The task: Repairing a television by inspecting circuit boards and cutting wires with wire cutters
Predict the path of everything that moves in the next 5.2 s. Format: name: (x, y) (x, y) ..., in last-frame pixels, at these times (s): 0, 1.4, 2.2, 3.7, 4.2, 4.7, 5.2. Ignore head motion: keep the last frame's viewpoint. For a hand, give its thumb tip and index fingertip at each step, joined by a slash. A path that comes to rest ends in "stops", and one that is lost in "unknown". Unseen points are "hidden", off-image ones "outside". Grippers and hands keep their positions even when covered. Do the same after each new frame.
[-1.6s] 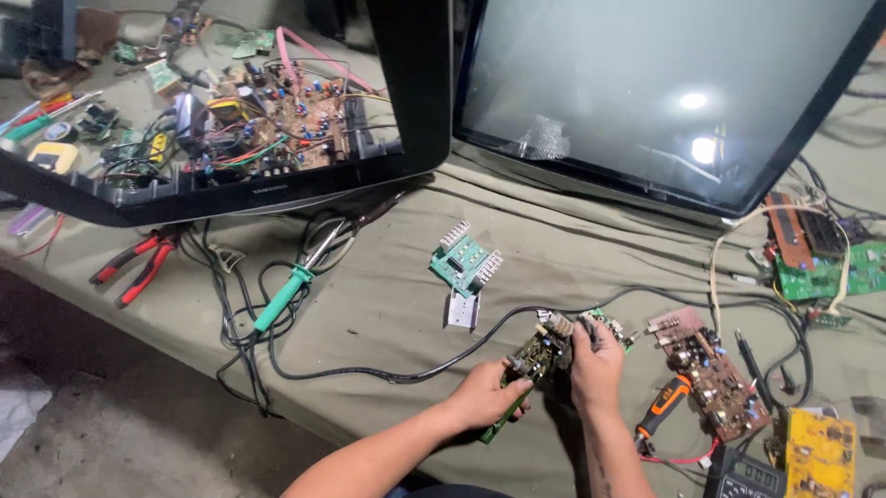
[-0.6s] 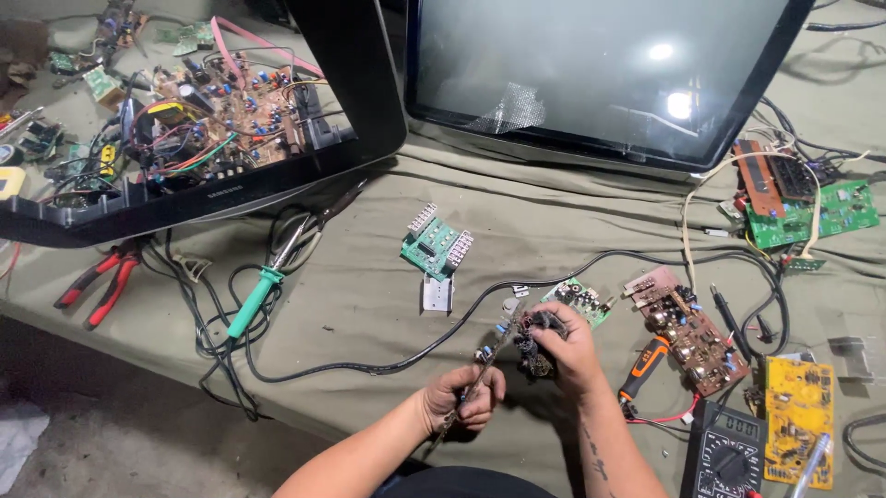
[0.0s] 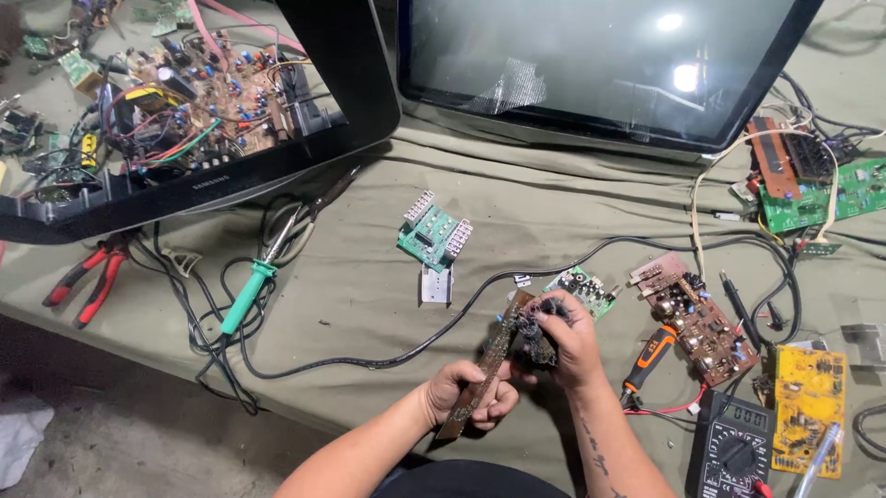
dark crumpled rag: (537, 335) (543, 333) (555, 335) (558, 343) (557, 338) (560, 334) (570, 329)
left hand: (479, 380)/(533, 384) (501, 387)/(531, 388) (500, 390)/(527, 392) (491, 385)/(518, 388) (491, 385)/(519, 389) (493, 384)/(521, 388) (512, 399)/(529, 390)
right hand: (536, 313)/(538, 310) (546, 318)/(543, 311) (546, 318)/(549, 313) (552, 326)/(564, 339) (550, 317)/(559, 334) (554, 311)/(564, 328) (585, 290)/(577, 297)

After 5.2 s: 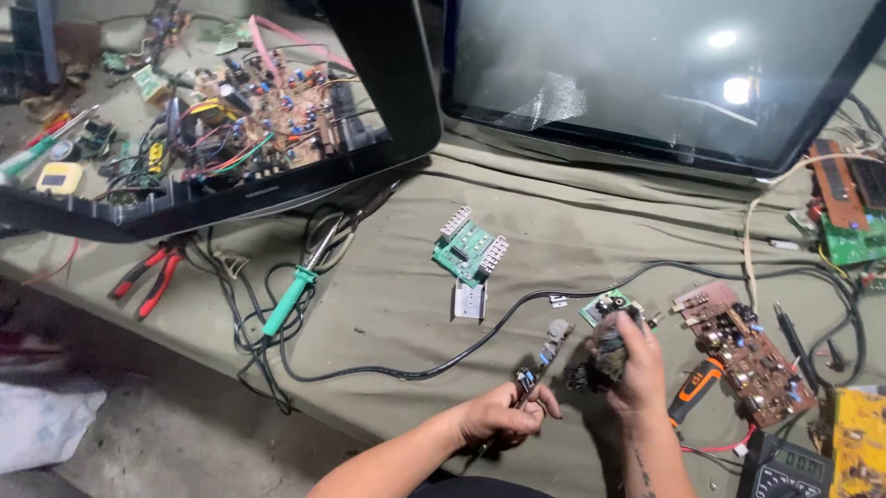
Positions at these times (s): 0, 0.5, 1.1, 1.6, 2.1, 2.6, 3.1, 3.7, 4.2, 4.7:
long narrow green circuit board: (523, 390) (515, 339) (511, 342) (510, 341) (513, 347) stops
dark crumpled rag: (601, 357) (609, 350) (581, 355) (568, 346) (576, 344) (578, 351) stops
left hand: (537, 425)/(555, 417) (501, 372)/(490, 321) (511, 371)/(496, 330) (512, 373)/(496, 333) (512, 369)/(496, 342) (509, 373)/(494, 342) (510, 371)/(494, 344) (511, 371)/(489, 354) (510, 372)/(491, 351) (520, 374)/(495, 349)
right hand: (619, 317)/(610, 323) (651, 309)/(605, 309) (580, 330)/(585, 315) (556, 334)/(571, 312) (568, 336)/(568, 316) (572, 344)/(564, 326) (572, 344)/(566, 327) (580, 334)/(569, 330) (579, 334)/(567, 327) (583, 335)/(571, 323)

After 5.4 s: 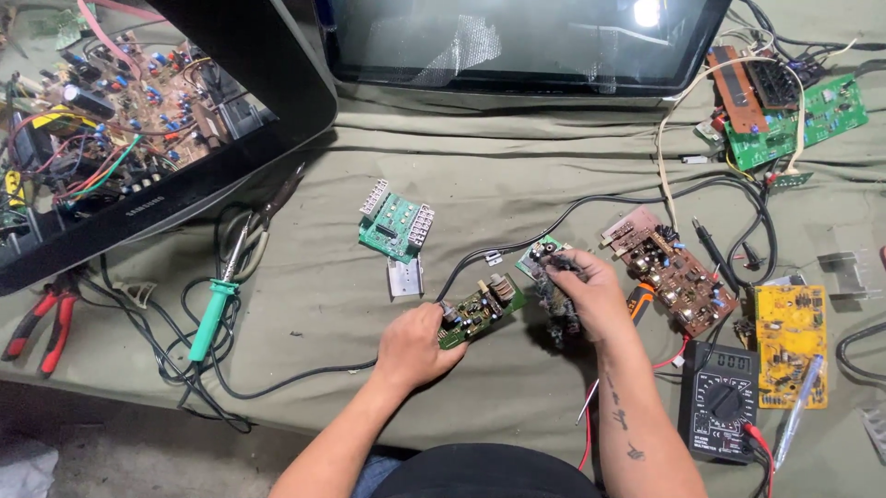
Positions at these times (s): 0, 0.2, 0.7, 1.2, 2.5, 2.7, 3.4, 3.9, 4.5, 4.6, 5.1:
dark crumpled rag: (558, 300) (539, 291) (533, 314) (524, 293) (545, 294) (529, 301) (521, 333) (527, 336) (528, 326) (519, 329) (525, 319)
left hand: (468, 341)/(444, 315) (467, 344)/(444, 316) (459, 355)/(442, 321) (460, 343)/(437, 329) (455, 334)/(433, 306) (461, 339)/(439, 306) (463, 336)/(440, 307) (463, 339)/(440, 309) (458, 336)/(438, 309) (456, 334)/(436, 307) (482, 344)/(482, 351)
right hand: (548, 268)/(546, 256) (529, 278)/(528, 267) (524, 304)/(510, 294) (519, 283)/(514, 275) (558, 266)/(557, 257) (526, 276)/(523, 263) (513, 283)/(501, 269) (512, 290)/(505, 295) (524, 272)/(518, 277) (513, 279)/(508, 281) (504, 305)/(511, 284)

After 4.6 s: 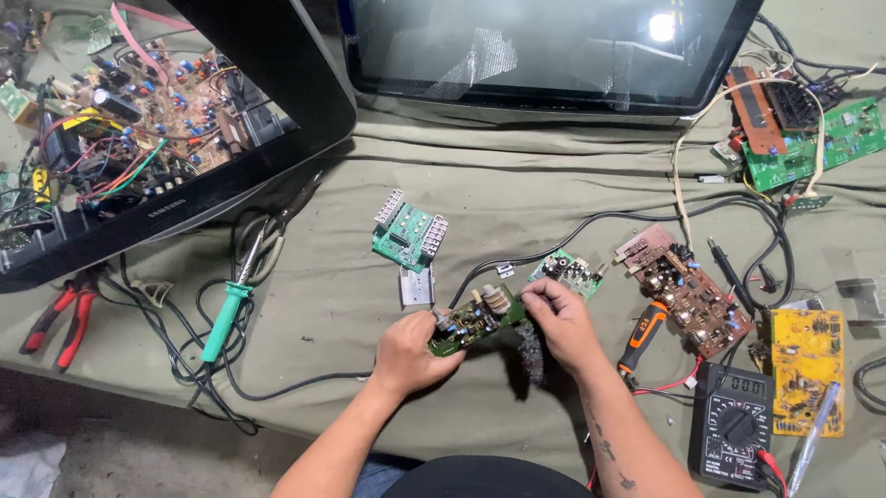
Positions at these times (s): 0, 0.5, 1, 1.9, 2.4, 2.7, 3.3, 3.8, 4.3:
long narrow green circuit board: (467, 326) (485, 336) (472, 334) (478, 321) (479, 322) (481, 334) (487, 341) (499, 336) (503, 325)
dark crumpled rag: (529, 343) (535, 334) (541, 331) (548, 336) (551, 341) (558, 356) (552, 356) (551, 354) (547, 344)
left hand: (466, 345)/(447, 317) (493, 357)/(492, 364) (473, 340)/(505, 339) (479, 353)/(458, 330) (480, 353)/(461, 319) (474, 365)/(467, 323) (475, 374)/(474, 327) (492, 369)/(490, 327) (497, 357)/(486, 319)
right hand: (525, 292)/(520, 294) (516, 318)/(523, 297) (530, 300)/(532, 286) (538, 303)/(540, 288) (550, 302)/(541, 300) (549, 325)/(518, 283) (543, 302)/(533, 300) (549, 292)/(538, 294) (549, 284)/(536, 284)

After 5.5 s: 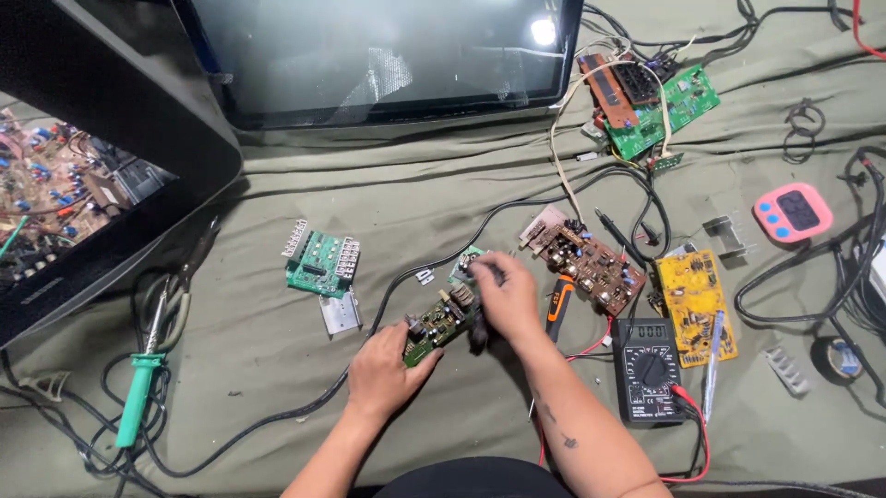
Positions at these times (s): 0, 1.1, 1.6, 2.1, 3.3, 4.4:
long narrow green circuit board: (435, 326) (429, 332) (429, 324) (412, 371) (444, 382) (444, 382)
dark crumpled rag: (479, 313) (481, 314) (501, 294) (484, 286) stops
orange and black screwdriver: (556, 307) (556, 307) (556, 307) (543, 325) (456, 420) (466, 406)
left hand: (437, 352)/(411, 328) (436, 352)/(407, 328) (434, 351)/(403, 327) (422, 394)/(394, 363) (425, 325)/(418, 307) (421, 324)/(421, 304)
right hand: (475, 268)/(473, 266) (466, 274)/(465, 275) (511, 246)/(513, 244) (537, 306)/(563, 287) (450, 405)/(446, 380) (444, 387)/(440, 363)

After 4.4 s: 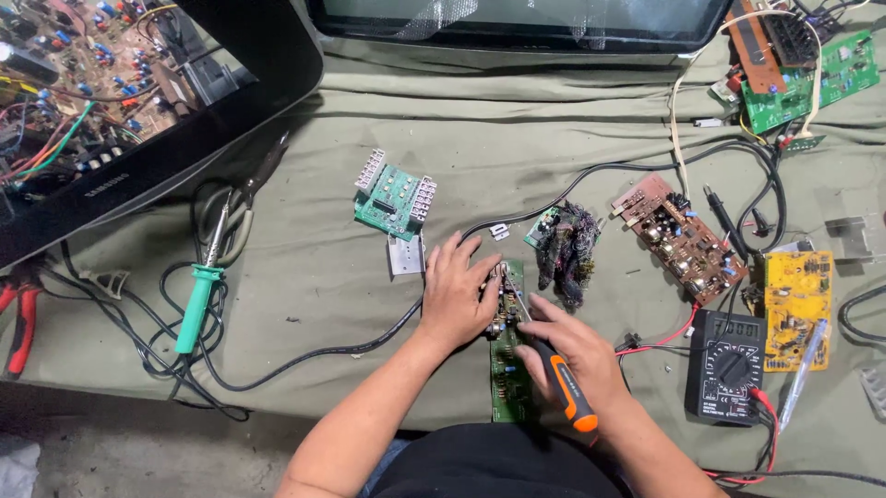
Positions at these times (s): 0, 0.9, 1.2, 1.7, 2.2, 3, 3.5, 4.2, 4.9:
orange and black screwdriver: (562, 379) (550, 390) (551, 389) (553, 388) (550, 389) (554, 384) (556, 393) (558, 395) (541, 385)

